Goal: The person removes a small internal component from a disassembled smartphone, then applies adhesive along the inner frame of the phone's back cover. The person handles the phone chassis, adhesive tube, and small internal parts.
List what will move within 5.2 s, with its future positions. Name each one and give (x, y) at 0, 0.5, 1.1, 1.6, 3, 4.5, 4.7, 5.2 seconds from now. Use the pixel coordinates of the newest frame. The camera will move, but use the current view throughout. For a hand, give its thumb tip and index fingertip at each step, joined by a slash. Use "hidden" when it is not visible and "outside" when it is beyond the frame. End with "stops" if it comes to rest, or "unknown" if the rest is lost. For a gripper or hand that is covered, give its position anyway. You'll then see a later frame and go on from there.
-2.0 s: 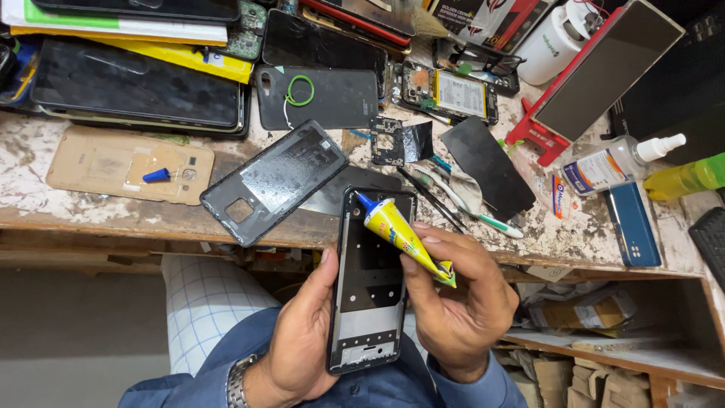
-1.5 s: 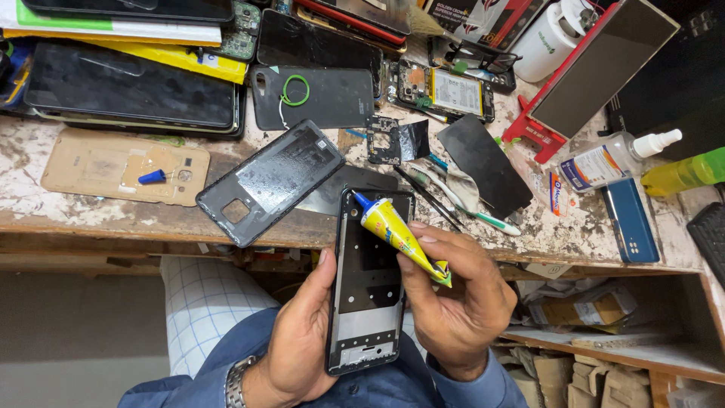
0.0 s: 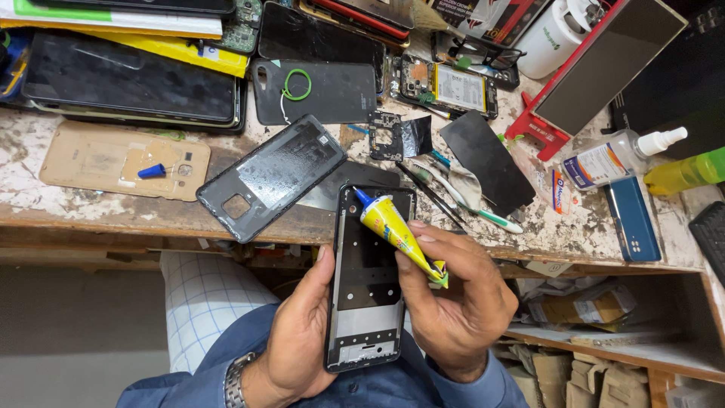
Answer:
black phone chassis: (369, 278) (369, 278) (369, 276) (367, 276) (362, 267) (355, 258) (352, 255) (348, 249)
yellow adhesive tube: (397, 233) (391, 235) (389, 236) (388, 240) (375, 255) (364, 271) (362, 273) (356, 278)
left hand: (322, 253)/(381, 252) (325, 251)/(384, 252) (322, 252)/(382, 253) (321, 252)/(378, 251) (313, 242)/(374, 241) (308, 236)/(367, 233) (304, 231)/(375, 235) (300, 224)/(371, 222)
right hand: (401, 252)/(427, 239) (395, 253)/(423, 240) (393, 254)/(419, 241) (395, 257)/(417, 244) (382, 272)/(403, 259) (372, 286)/(391, 274) (369, 286)/(388, 275) (364, 291)/(383, 277)

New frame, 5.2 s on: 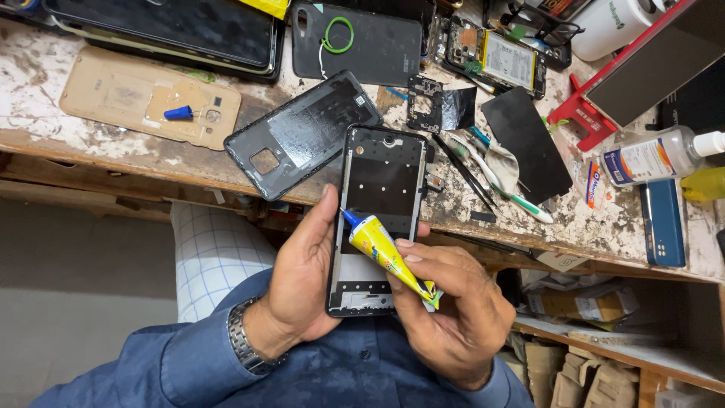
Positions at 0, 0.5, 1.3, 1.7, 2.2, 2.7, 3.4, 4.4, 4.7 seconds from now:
black phone chassis: (377, 221) (375, 217) (369, 203) (367, 198) (365, 189) (359, 181) (355, 173) (353, 164) (353, 163)
yellow adhesive tube: (385, 254) (383, 258) (377, 263) (375, 266) (370, 269) (364, 275) (357, 293) (360, 290) (363, 285)
left hand: (328, 188)/(407, 195) (326, 183)/(401, 188) (319, 172)/(395, 172) (317, 167)/(391, 169) (314, 156)/(390, 161) (306, 149)/(383, 151) (302, 143)/(377, 144) (300, 135)/(377, 134) (298, 137)/(377, 134)
right hand: (391, 268)/(416, 257) (389, 271)/(414, 260) (381, 278)/(406, 266) (380, 282)/(402, 270) (378, 286)/(399, 273) (370, 291)/(393, 279) (360, 306)/(381, 292) (367, 299)/(390, 289) (371, 294)/(396, 283)

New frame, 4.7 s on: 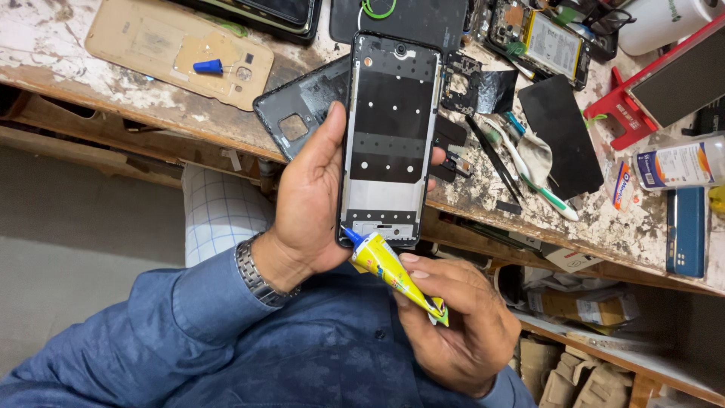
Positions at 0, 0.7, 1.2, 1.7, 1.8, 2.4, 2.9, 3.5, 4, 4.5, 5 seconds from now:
black phone chassis: (389, 141) (387, 134) (388, 115) (385, 118) (385, 118) (380, 118) (366, 117) (364, 112) stops
yellow adhesive tube: (387, 271) (386, 276) (395, 272) (401, 270) (402, 270) (420, 263) (454, 247) (450, 248) (450, 249) (444, 255) (430, 260)
left hand: (332, 107)/(418, 112) (330, 100)/(418, 106) (315, 102)/(412, 102) (311, 111)/(408, 88) (310, 112)/(407, 86) (303, 112)/(406, 95) (285, 102)/(395, 92) stops
right hand: (394, 281)/(424, 273) (392, 287)/(419, 277) (407, 286)/(427, 272) (414, 285)/(437, 271) (414, 286)/(437, 269) (430, 277)/(452, 265) (462, 260)/(485, 255) (456, 262)/(483, 257) (456, 261)/(482, 256) (449, 268)/(475, 261) (436, 273)/(459, 264)

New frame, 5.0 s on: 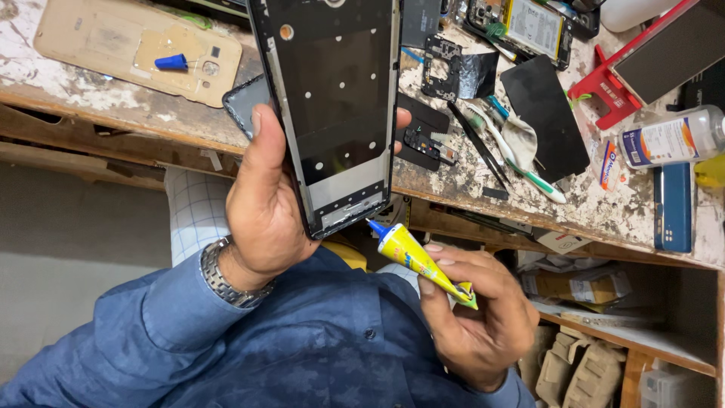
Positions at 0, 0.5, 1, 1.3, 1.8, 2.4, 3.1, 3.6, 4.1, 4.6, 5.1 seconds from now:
black phone chassis: (336, 110) (340, 114) (344, 118) (347, 118) (329, 118) (329, 119) (384, 246) (388, 254) (398, 260) (405, 255) (413, 247)
yellow adhesive tube: (417, 258) (410, 259) (403, 262) (391, 272) (432, 259) (469, 238) (507, 204) (500, 206) (499, 206) (501, 201) (493, 200)
left hand: (255, 107)/(365, 93) (260, 120)/(360, 92) (263, 122)/(366, 88) (269, 122)/(370, 101) (249, 116)/(343, 87) (251, 98)/(359, 68) (334, 184)/(428, 203) (345, 196)/(428, 211) (359, 217)/(425, 196) (369, 235)/(422, 199) (398, 264)/(411, 183)
right hand: (424, 271)/(446, 261) (417, 273)/(441, 264) (411, 280)/(437, 265) (399, 286)/(429, 276) (438, 270)/(465, 262) (473, 254)/(502, 254) (509, 222)/(540, 211) (500, 221)/(531, 212) (501, 221)/(528, 212) (503, 214)/(532, 205) (498, 215)/(525, 206)

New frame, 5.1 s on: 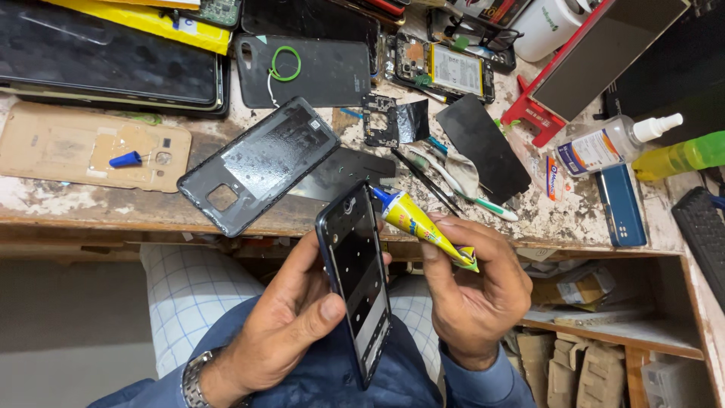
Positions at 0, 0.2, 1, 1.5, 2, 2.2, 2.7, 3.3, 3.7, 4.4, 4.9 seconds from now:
black phone chassis: (356, 280) (355, 278) (341, 261) (335, 252) (324, 242) (319, 238) (311, 230) (284, 206) (265, 192) (236, 173) (222, 167)
yellow adhesive tube: (420, 226) (416, 226) (402, 229) (396, 230) (395, 233) (394, 235) (392, 238) (389, 241) (389, 241) (391, 244) (393, 248)
left hand: (339, 298)/(350, 221) (338, 296)/(346, 219) (322, 283)/(329, 207) (315, 274)/(319, 200) (307, 265)/(309, 183) (301, 259)/(305, 179) (292, 249)/(297, 171) (258, 227)/(270, 152) (237, 212)/(248, 139) (201, 203)/(214, 131) (190, 202)/(204, 120)
right hand: (429, 238)/(446, 226) (424, 240)/(441, 226) (410, 243)/(426, 230) (405, 245)/(420, 232) (403, 247)/(419, 236) (404, 250)/(418, 237) (402, 252)/(417, 240) (400, 256)/(414, 242) (400, 255)/(414, 243) (402, 258)/(416, 247) (405, 260)/(419, 249)

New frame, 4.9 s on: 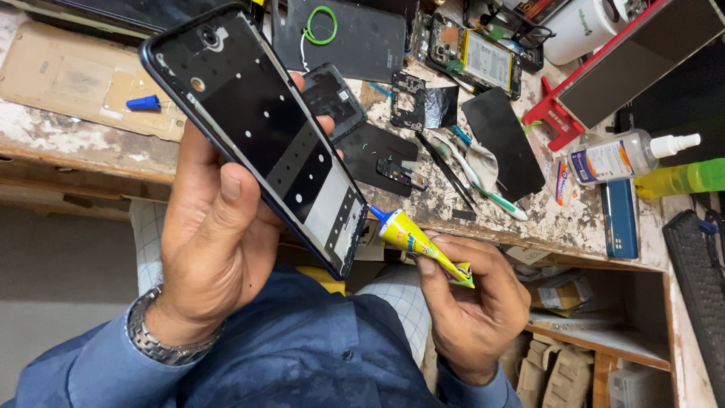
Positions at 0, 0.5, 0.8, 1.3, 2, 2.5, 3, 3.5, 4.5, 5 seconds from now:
black phone chassis: (266, 136) (275, 205) (228, 220) outside outside outside outside outside (8, 209) outside
yellow adhesive tube: (416, 241) (427, 243) (330, 218) (99, 230) (130, 261) (181, 259) (174, 263) (146, 221) hidden hidden
small blue tube cap: (143, 103) (143, 103) (143, 103) (143, 103) (207, 116) (249, 127) (235, 146) (182, 125) hidden hidden
left hand: (235, 169)/(248, 82) (192, 182)/(300, 122) (96, 204)/(261, 132) unknown
right hand: (427, 255)/(443, 245) (421, 255)/(447, 254) (315, 266)/(320, 259) (186, 118)/(161, 86) (214, 119)/(201, 85) (263, 131)/(252, 101) (246, 148)/(237, 115) (183, 257)/(182, 97) unknown

